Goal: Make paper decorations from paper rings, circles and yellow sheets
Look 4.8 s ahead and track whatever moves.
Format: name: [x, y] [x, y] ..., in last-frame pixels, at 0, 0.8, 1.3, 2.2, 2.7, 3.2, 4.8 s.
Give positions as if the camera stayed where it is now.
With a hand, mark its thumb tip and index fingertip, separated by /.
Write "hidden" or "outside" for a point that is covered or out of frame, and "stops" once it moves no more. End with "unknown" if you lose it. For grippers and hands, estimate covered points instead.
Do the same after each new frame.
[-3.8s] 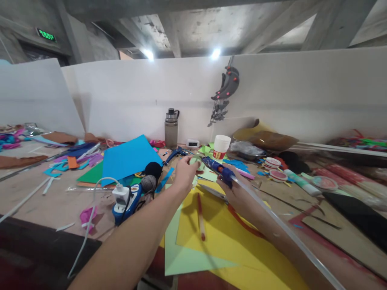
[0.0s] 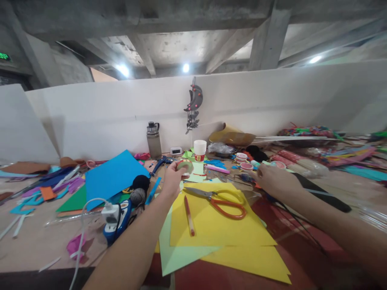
red and white paper ring with pale green circle: [185, 168] [198, 172] [199, 174] [196, 174] [186, 172] [162, 165] [181, 171]
blue hot glue gun: [253, 178] [263, 185] stops
scissors with red and yellow handles: [216, 199] [216, 199] [216, 199] [216, 199] [216, 199] [214, 196] [205, 180]
left hand: [188, 166]/[185, 163] [203, 171]/[200, 169] [203, 173]/[201, 170] [200, 172]/[194, 169] [189, 167]/[185, 164] [162, 158]/[160, 157] [180, 161]/[179, 162]
right hand: [248, 172]/[256, 178] [204, 169]/[206, 171] [204, 167]/[206, 169] [204, 171]/[205, 175] [208, 178]/[210, 181] [218, 198]/[213, 193] [206, 184]/[201, 177]

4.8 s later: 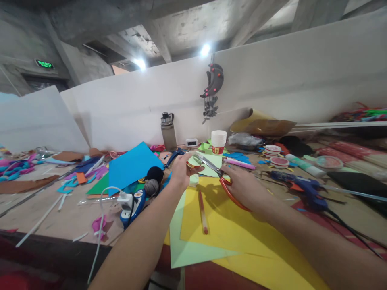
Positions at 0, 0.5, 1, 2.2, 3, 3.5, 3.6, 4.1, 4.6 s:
red and white paper ring with pale green circle: [194, 164] [198, 159] [199, 153] [201, 151] [199, 152] [201, 151] stops
scissors with red and yellow handles: [223, 175] [225, 174] [227, 172] [228, 170] stops
left hand: [193, 152]/[192, 154] [194, 146]/[197, 150] [202, 152]/[197, 151] [203, 154]/[200, 147] stops

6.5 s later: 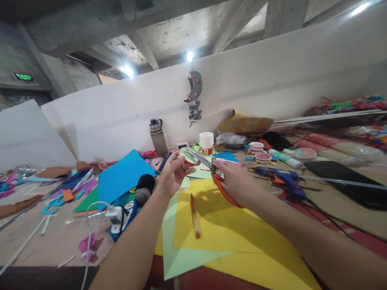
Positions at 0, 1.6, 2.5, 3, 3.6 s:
scissors with red and yellow handles: [215, 171] [215, 171] [214, 172] [219, 173] [234, 190]
left hand: [185, 155]/[186, 152] [180, 154]/[189, 157] [172, 148]/[187, 154] [174, 153]/[181, 148] [183, 158]/[182, 145]
right hand: [216, 174]/[211, 166] [218, 173]/[210, 166] [218, 174]/[210, 167] [220, 175]/[215, 170] [231, 188]/[225, 181]

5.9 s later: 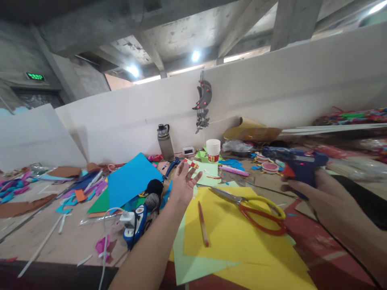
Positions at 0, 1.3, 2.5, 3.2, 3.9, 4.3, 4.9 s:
red and white paper ring with pale green circle: [190, 165] [195, 174] [198, 175] [200, 176] [203, 177] [202, 172] [196, 165]
left hand: [187, 162]/[185, 163] [187, 170]/[193, 163] [189, 171]/[198, 164] [191, 173]/[199, 165] [194, 174]/[203, 168] [193, 167]/[198, 163] [189, 162]/[189, 165]

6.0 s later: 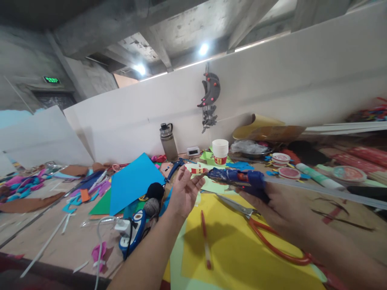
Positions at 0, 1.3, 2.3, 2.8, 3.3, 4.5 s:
red and white paper ring with pale green circle: [197, 170] [188, 166] [189, 166] [196, 173] [209, 180] [216, 177]
blue hot glue gun: [242, 178] [253, 175] [301, 176] [324, 204] stops
left hand: [189, 169]/[188, 166] [179, 165]/[184, 158] [180, 164]/[184, 165] [195, 178]/[190, 161] [209, 194]/[201, 169] [221, 190]/[213, 176]
right hand: [242, 189]/[237, 185] [251, 178]/[257, 183] [297, 174]/[313, 191] [250, 178]/[247, 180] [219, 185]/[216, 176] [221, 185]/[225, 170]

